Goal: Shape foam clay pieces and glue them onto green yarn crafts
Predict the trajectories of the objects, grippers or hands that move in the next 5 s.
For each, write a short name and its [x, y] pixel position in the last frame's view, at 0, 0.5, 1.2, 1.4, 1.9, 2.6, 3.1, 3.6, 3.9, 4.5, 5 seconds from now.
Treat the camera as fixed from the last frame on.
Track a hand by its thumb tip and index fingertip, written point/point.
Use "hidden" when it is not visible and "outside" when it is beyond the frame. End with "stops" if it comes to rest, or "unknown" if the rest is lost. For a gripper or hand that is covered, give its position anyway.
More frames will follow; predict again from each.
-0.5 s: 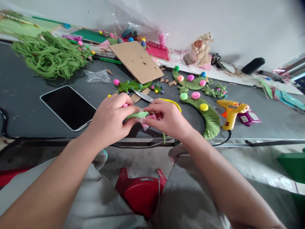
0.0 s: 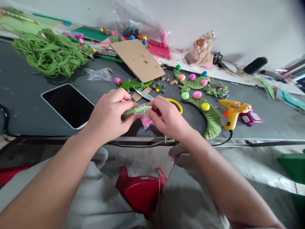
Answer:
green foam clay in a clear bag: [137, 111] [133, 101] [134, 96] [134, 96] [134, 96] [136, 98] [131, 101] [123, 103] [123, 103] [129, 104] [129, 105]
small pink and green clay lump: [123, 101] [132, 104] [148, 110] [148, 113] [149, 114] hidden hidden [147, 111] [151, 113] hidden hidden
left hand: [138, 112]/[138, 108] [127, 110]/[130, 96] [152, 113]/[152, 107] [150, 109]/[149, 107] [152, 108]/[153, 110] [136, 101]/[134, 97] [131, 104]/[130, 100] [155, 114]/[152, 100] [158, 115]/[151, 107] [119, 101]/[127, 97] [128, 110]/[127, 101]
right hand: [147, 109]/[149, 114] [172, 85]/[177, 103] [151, 113]/[144, 114] [156, 121]/[143, 120] [151, 117]/[147, 112] [146, 100]/[140, 97] [154, 86]/[153, 94] [154, 107]/[149, 110] [161, 121]/[148, 114] [152, 101]/[146, 98] [141, 106]/[138, 104]

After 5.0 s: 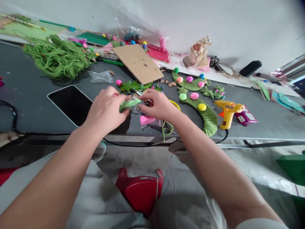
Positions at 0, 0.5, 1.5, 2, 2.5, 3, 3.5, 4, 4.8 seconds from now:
small pink and green clay lump: hidden hidden [162, 121] [161, 120] [160, 114] [161, 119] [161, 119] [168, 111] [157, 116]
left hand: [128, 109]/[127, 101] [128, 110]/[125, 88] [170, 125]/[168, 118] [165, 121]/[162, 114] [163, 117]/[162, 107] [161, 121]/[162, 109] [162, 120]/[163, 110] [155, 112]/[162, 108] [157, 114]/[159, 110]
right hand: [141, 106]/[137, 104] [154, 92]/[154, 96] [165, 123]/[165, 120] [163, 131]/[162, 119] [167, 112]/[162, 108] [163, 118]/[160, 115] [161, 119]/[160, 115] [168, 111]/[170, 109] [165, 121]/[157, 117]

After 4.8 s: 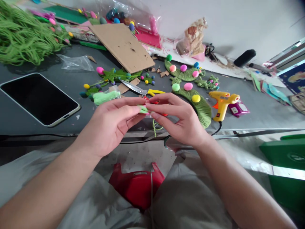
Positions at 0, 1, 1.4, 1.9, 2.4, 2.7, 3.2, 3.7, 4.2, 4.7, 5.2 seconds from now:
small pink and green clay lump: [143, 109] [150, 111] [154, 104] [150, 109] [161, 101] [150, 111] [159, 104] [153, 108] [154, 108] [159, 104] [151, 110]
left hand: [144, 107]/[146, 102] [155, 112]/[151, 107] [150, 111]/[151, 102] [155, 116]/[151, 106] [157, 117]/[155, 103] [157, 118]/[153, 108] [158, 121]/[154, 107] [157, 114]/[153, 111] [159, 117]/[154, 103] [153, 111]/[151, 106] [157, 119]/[158, 105]
right hand: [154, 115]/[144, 110] [147, 113]/[148, 111] [163, 99]/[161, 97] [145, 115]/[148, 107] [166, 94]/[168, 87] [145, 114]/[145, 111] [161, 96]/[163, 87] [152, 103]/[153, 105] [157, 103]/[154, 97] [167, 95]/[161, 95] [146, 109]/[145, 103]

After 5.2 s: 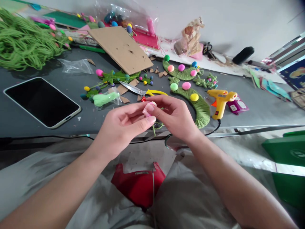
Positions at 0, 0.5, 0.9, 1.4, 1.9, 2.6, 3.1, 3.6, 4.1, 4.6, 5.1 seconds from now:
small pink and green clay lump: [149, 109] [157, 104] [146, 110] [155, 102] [147, 109] [148, 110] [148, 112] [156, 104] [155, 106] [149, 111] [147, 112]
left hand: [155, 118]/[156, 105] [156, 115]/[152, 109] [155, 114]/[149, 108] [154, 119]/[151, 103] [155, 116]/[149, 106] [154, 117]/[144, 108] [156, 120]/[148, 102] [156, 124]/[147, 102] [152, 120]/[146, 104] [155, 118]/[147, 109] [155, 121]/[146, 105]
right hand: [144, 109]/[144, 104] [162, 91]/[164, 93] [140, 113]/[141, 108] [157, 97]/[165, 81] [144, 109]/[146, 110] [143, 110]/[147, 110] [143, 118]/[141, 109] [155, 102]/[157, 91] [160, 93]/[162, 95] [146, 108]/[149, 109] [141, 118]/[142, 109]

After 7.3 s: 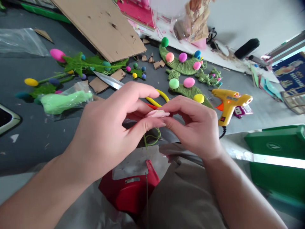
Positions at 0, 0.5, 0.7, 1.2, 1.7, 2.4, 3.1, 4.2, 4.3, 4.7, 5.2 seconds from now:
small pink and green clay lump: [158, 114] [158, 109] [152, 111] [160, 99] [158, 97] [158, 96] [156, 95] [152, 102] [155, 98] [149, 103] [150, 104]
left hand: [159, 118]/[158, 97] [153, 127]/[151, 89] [150, 119]/[150, 94] [150, 121]/[146, 85] [144, 110]/[145, 93] [146, 111]/[144, 86] [144, 113]/[144, 88] [146, 111]/[146, 95] [147, 111]/[147, 94] [148, 117]/[149, 90] [150, 121]/[147, 81]
right hand: [156, 120]/[156, 117] [155, 116]/[159, 92] [148, 114]/[148, 109] [164, 100]/[170, 82] [171, 86]/[169, 89] [168, 86]/[168, 87] [166, 86]/[168, 84] [150, 99]/[149, 101] [159, 90]/[160, 94] [140, 106]/[141, 101] [146, 102]/[147, 89]

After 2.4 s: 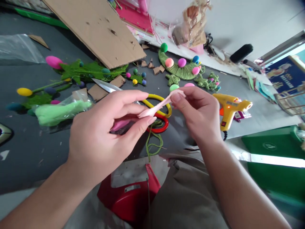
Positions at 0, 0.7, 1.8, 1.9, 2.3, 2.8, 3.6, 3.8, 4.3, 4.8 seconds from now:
small pink and green clay lump: [161, 105] [159, 104] [155, 112] [158, 108] [152, 113] [154, 114] [153, 114] [160, 106] [148, 114] [146, 115]
left hand: [148, 121]/[147, 95] [147, 122]/[147, 98] [149, 120]/[149, 105] [149, 120]/[150, 104] [151, 127]/[152, 100] [153, 131]/[150, 91] [146, 121]/[149, 101] [149, 122]/[151, 95] [148, 118]/[149, 102] [152, 131]/[148, 91]
right hand: [171, 95]/[170, 95] [169, 95]/[170, 93] [153, 109]/[152, 111] [162, 99]/[163, 103] [144, 118]/[144, 111] [149, 113]/[150, 98] [150, 112]/[149, 111] [168, 95]/[169, 96] [150, 115]/[145, 112] [145, 122]/[141, 102]

